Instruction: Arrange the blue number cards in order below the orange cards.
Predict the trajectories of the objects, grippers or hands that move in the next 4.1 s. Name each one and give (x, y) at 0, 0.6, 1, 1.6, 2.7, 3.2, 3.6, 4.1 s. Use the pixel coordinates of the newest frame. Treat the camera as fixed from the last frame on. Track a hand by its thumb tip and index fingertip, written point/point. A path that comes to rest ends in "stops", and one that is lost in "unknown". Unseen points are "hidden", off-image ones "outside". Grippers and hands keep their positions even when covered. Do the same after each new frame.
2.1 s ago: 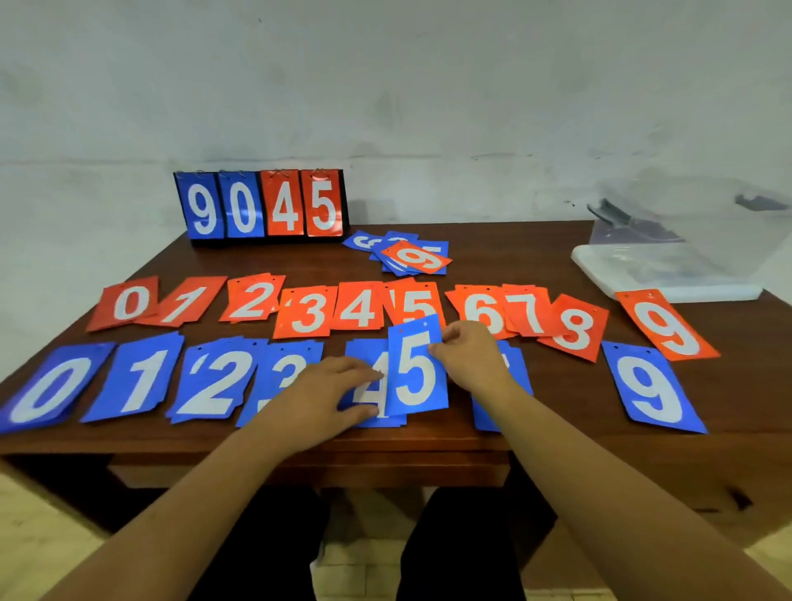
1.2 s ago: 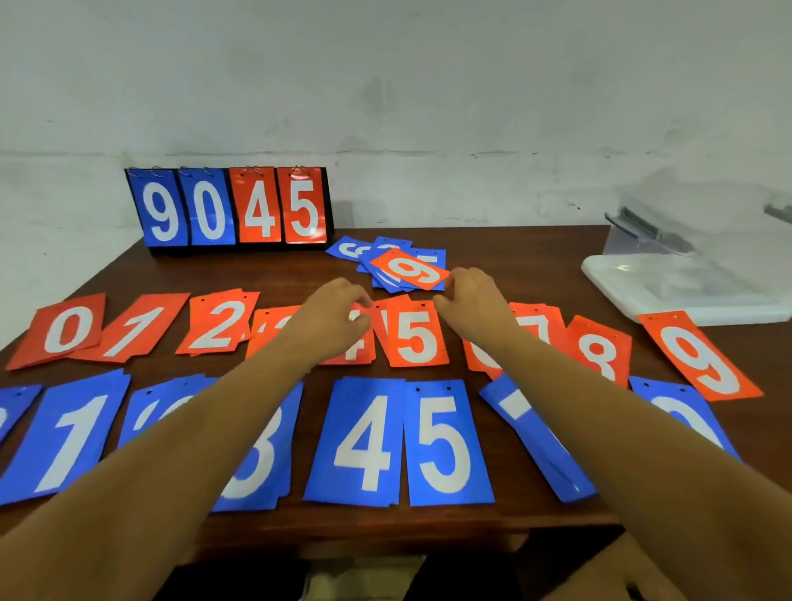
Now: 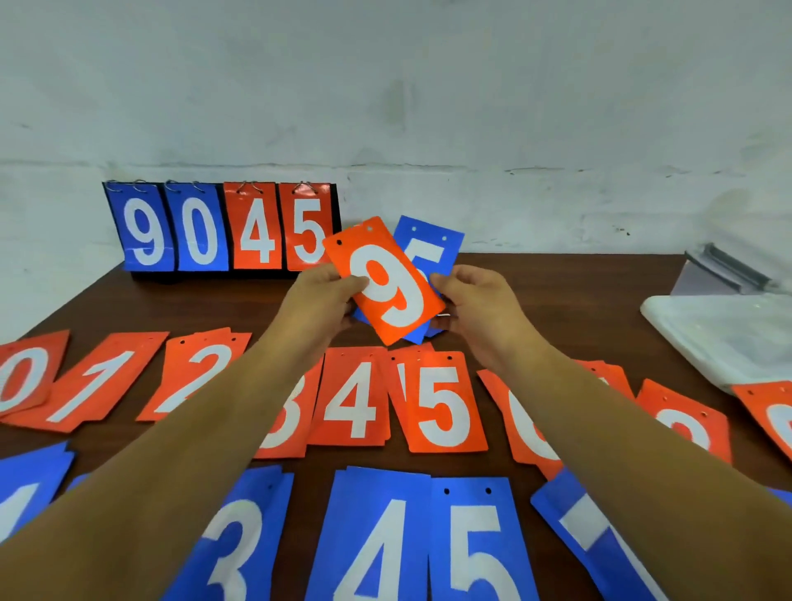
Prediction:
blue 5 card: (423, 263) (474, 383) (347, 502) (479, 559) (484, 570) stops
orange 9 card: (384, 281) (331, 425) (255, 512) (333, 535) outside outside outside outside
left hand: (363, 274)/(364, 266) (298, 409)/(283, 396) (257, 527)/(268, 475) (305, 544)/(274, 488) (699, 465)/(734, 443) (748, 462)/(736, 437) (452, 334)/(457, 328) (409, 327)/(395, 305)
right hand: (431, 271)/(425, 280) (514, 397)/(499, 416) (376, 499)/(392, 546) (513, 561)/(540, 548) outside outside (588, 346)/(599, 339) (422, 316)/(453, 301)

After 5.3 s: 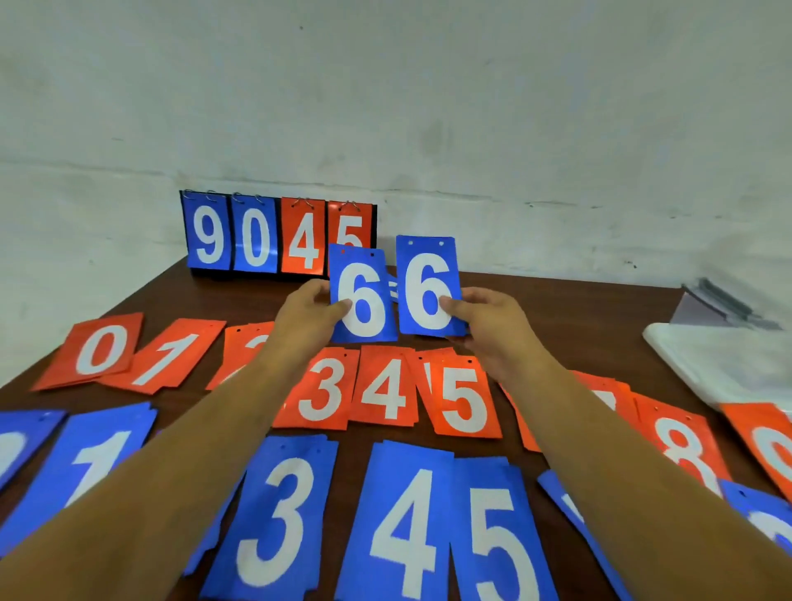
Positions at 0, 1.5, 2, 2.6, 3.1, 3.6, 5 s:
blue 6 card: (429, 288) (568, 498) (594, 554) stops
stack of blue 7 cards: (575, 520) (665, 534) (750, 596) stops
blue 8 card: hidden (442, 318) (442, 318) (442, 318) (442, 318) (429, 315) (388, 338)
blue 8 card: hidden hidden hidden hidden (448, 287) (444, 285) (490, 355)
left hand: (351, 293)/(342, 288) (537, 491)/(523, 486) (553, 561)/(530, 504) (529, 525)/(516, 468) (408, 329)/(407, 331) (418, 324)/(413, 310) (382, 366)/(377, 337)
right hand: (435, 298)/(442, 298) (623, 538)/(612, 502) (625, 530)/(639, 511) (608, 478)/(615, 466) (490, 326)/(498, 326) (441, 306)/(450, 307) (497, 338)/(497, 342)

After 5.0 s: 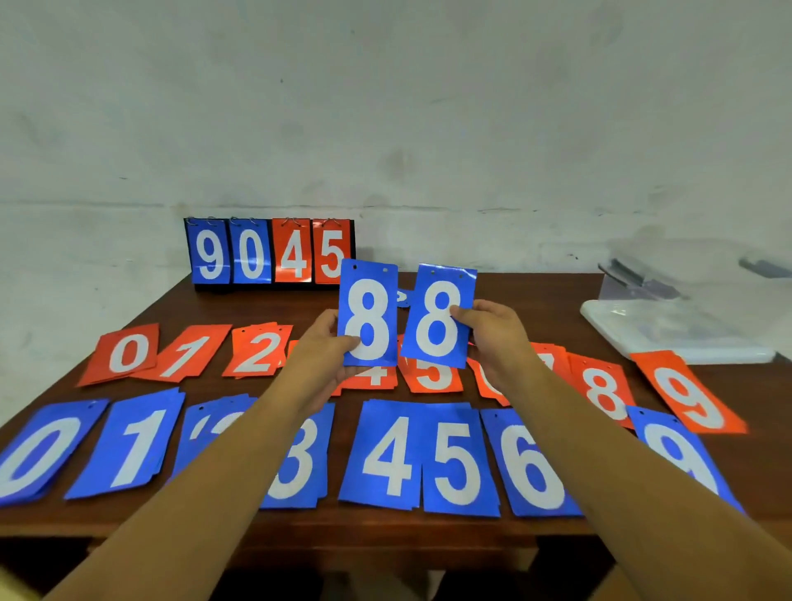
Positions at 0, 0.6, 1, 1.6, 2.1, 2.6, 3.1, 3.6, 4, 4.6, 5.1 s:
orange 9 card: (686, 393) (686, 393) (686, 390) (687, 387) (688, 385) (702, 394) (702, 394) (702, 394) (702, 394) (659, 367) (693, 395)
stack of blue 7 cards: (632, 468) (632, 468) (632, 468) (606, 459) (598, 456) (593, 450) stops
blue 8 card: (368, 313) (487, 310) hidden hidden hidden hidden hidden hidden hidden hidden hidden
blue 8 card: (439, 316) (511, 365) (662, 405) (726, 436) (678, 468) hidden hidden hidden hidden (686, 482) (686, 482)
blue 9 card: (681, 459) (681, 459) (681, 459) (694, 444) (703, 433) (710, 443) (710, 443) (710, 443) (710, 443) (710, 443) (713, 462)
blue 9 card: (403, 297) (403, 297) (403, 297) (403, 297) (403, 297) (403, 297) (390, 288) (394, 284) (438, 265) (680, 377) (719, 406)
left hand: (364, 334)/(360, 315) (481, 370)/(491, 370) (593, 465)/(586, 444) (623, 493)/(623, 467) (613, 492)/(627, 462) (459, 348)/(462, 341) (386, 314)/(381, 297) (382, 304)/(378, 278) (428, 284)/(428, 278) (626, 391)/(630, 382) (658, 407)/(650, 399)
right hand: (447, 307)/(448, 311) (518, 351)/(510, 351) (665, 392)/(661, 392) (729, 427)/(728, 432) (684, 450)/(709, 453) (558, 344)/(568, 347) (417, 296)/(426, 295) (408, 286)/(406, 272) (462, 259)/(464, 256) (704, 380)/(707, 397) (719, 458)/(759, 440)

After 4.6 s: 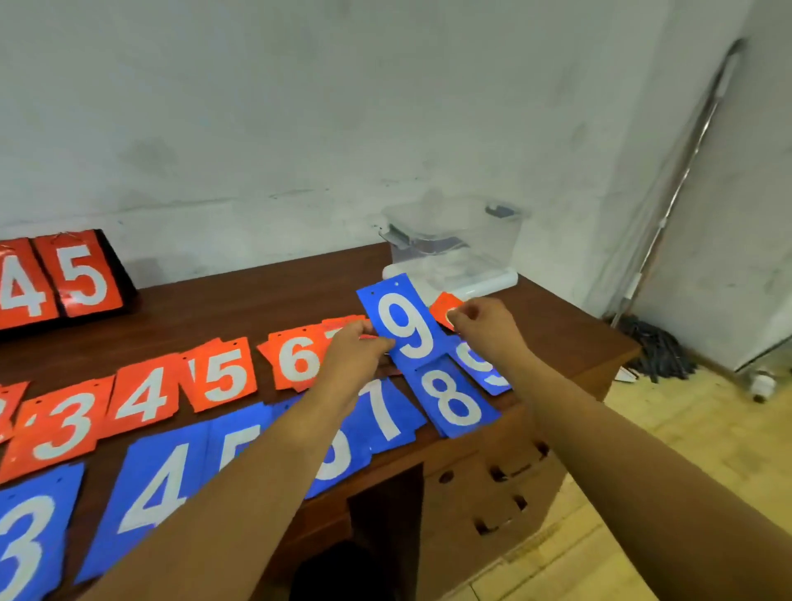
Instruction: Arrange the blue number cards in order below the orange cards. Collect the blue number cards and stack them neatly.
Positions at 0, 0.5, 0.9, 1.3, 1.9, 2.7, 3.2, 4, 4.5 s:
orange 9 card: (448, 310) (474, 326) (486, 330) (486, 330) (486, 330) (486, 330) (486, 330) (486, 330) hidden
blue 9 card: (480, 363) (493, 374) (502, 370) (509, 376) (509, 339) (485, 372) (529, 381) (529, 381) hidden
blue 9 card: (402, 322) (442, 336) (451, 353) (453, 351) (490, 339) hidden hidden hidden hidden
left hand: (392, 343)/(395, 334) (427, 348)/(422, 343) (433, 362)/(426, 355) (436, 360)/(428, 352) (480, 355)/(479, 350) (482, 377)/(471, 362) (207, 356)/(205, 348) outside outside
right hand: (451, 315)/(458, 328) (480, 373)/(507, 349) (501, 374)/(518, 353) (519, 377)/(551, 356) (535, 340)/(538, 346) (514, 351)/(527, 345) (293, 323)/(311, 321) outside outside

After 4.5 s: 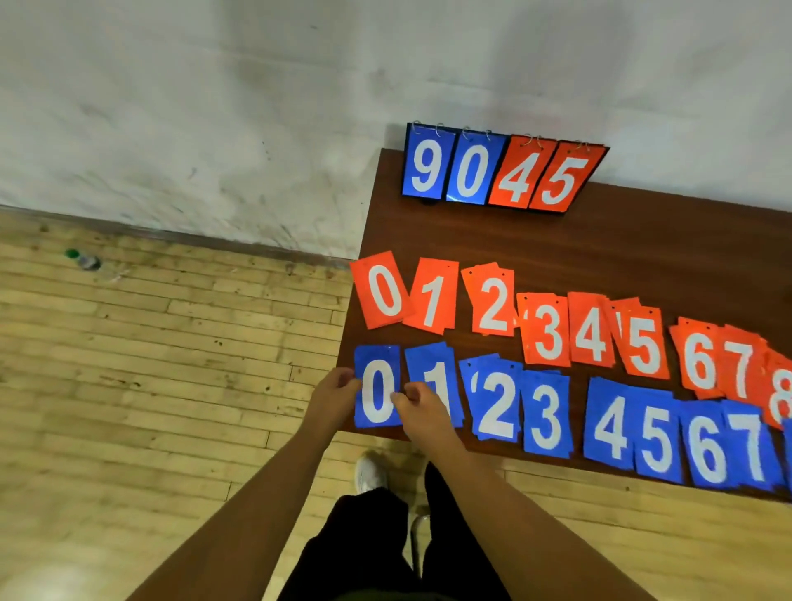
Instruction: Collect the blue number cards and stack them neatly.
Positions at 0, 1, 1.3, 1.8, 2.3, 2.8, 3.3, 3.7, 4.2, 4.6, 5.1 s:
stack of blue 0 cards: (377, 387) (366, 390) (349, 401) (360, 406) (416, 450) (404, 447) (404, 455) (406, 462) hidden hidden hidden
stack of blue 1 cards: (436, 382) (433, 381) (421, 389) (422, 390) (415, 398) (398, 400) (395, 408) (397, 412) (428, 387) hidden hidden
stack of blue 2 cards: (495, 399) (495, 399) (495, 399) (495, 399) (492, 395) (463, 395) (451, 396) (454, 402) (456, 402) (458, 407) (459, 414)
stack of blue 3 cards: (546, 414) (546, 414) (546, 414) (546, 414) (546, 414) (546, 414) (546, 414) (546, 414) (546, 414) (537, 406) (512, 413)
left hand: (360, 381)/(358, 375) (357, 381)/(353, 378) (342, 392)/(335, 386) (362, 399)/(342, 386) (411, 398)/(405, 383) (395, 400)/(386, 389) (392, 407)/(385, 396) (394, 412)/(385, 400) (438, 396)/(438, 388) (457, 398)/(454, 391) (461, 405)/(457, 395)
right hand: (395, 390)/(402, 392) (421, 394)/(458, 383) (404, 405)/(450, 393) (428, 399)/(432, 392) (456, 401)/(469, 393) (459, 408)/(485, 387) (452, 421)/(485, 384) (457, 423)/(492, 400) (470, 398)/(477, 397) (530, 422)/(563, 412) (542, 410)/(540, 413)

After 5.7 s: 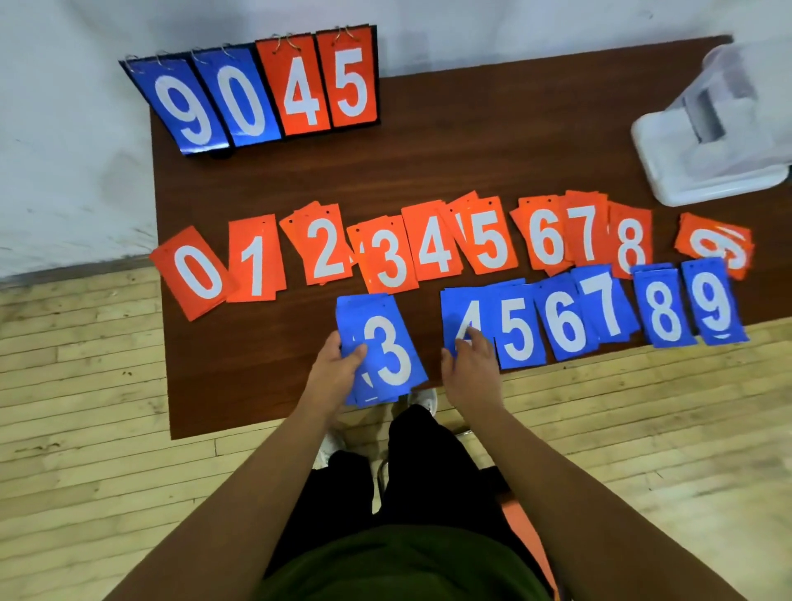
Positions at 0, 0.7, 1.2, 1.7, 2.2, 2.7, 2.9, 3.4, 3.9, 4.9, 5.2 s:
stack of blue 3 cards: (381, 348) (368, 349) (382, 329) hidden hidden hidden hidden hidden hidden hidden hidden
stack of blue 4 cards: (468, 322) (437, 333) (442, 322) (437, 320) (415, 328) (397, 321) (406, 314) hidden hidden hidden hidden
blue 5 card: (517, 328) (517, 328) (517, 328) (509, 312) (474, 327) (466, 317) (472, 318) (453, 311) (459, 304) hidden hidden
blue 6 card: (566, 318) (566, 318) (566, 318) (566, 318) (566, 318) (566, 318) (566, 318) (566, 318) (523, 308) (533, 282) (533, 290)
stack of blue 7 cards: (605, 304) (605, 304) (605, 304) (605, 304) (605, 304) (605, 304) (605, 304) (605, 304) (605, 304) (615, 302) (569, 308)
left hand: (366, 345)/(361, 335) (353, 343)/(348, 335) (381, 321)/(382, 311) (428, 314)/(423, 302) (405, 319)/(398, 312) (398, 313)/(397, 308) (406, 304)/(411, 299) (451, 304)/(442, 290) (463, 297)/(446, 287) (537, 270)/(520, 260) (538, 279)/(519, 271)
right hand: (445, 348)/(459, 338) (442, 337)/(446, 336) (458, 314)/(460, 311) (509, 325)/(522, 316) (478, 344)/(510, 310) (474, 303)/(477, 302) (481, 306)/(484, 306) (526, 319)/(534, 317) (517, 336)/(536, 302) (581, 267)/(579, 276) (581, 318)/(597, 298)

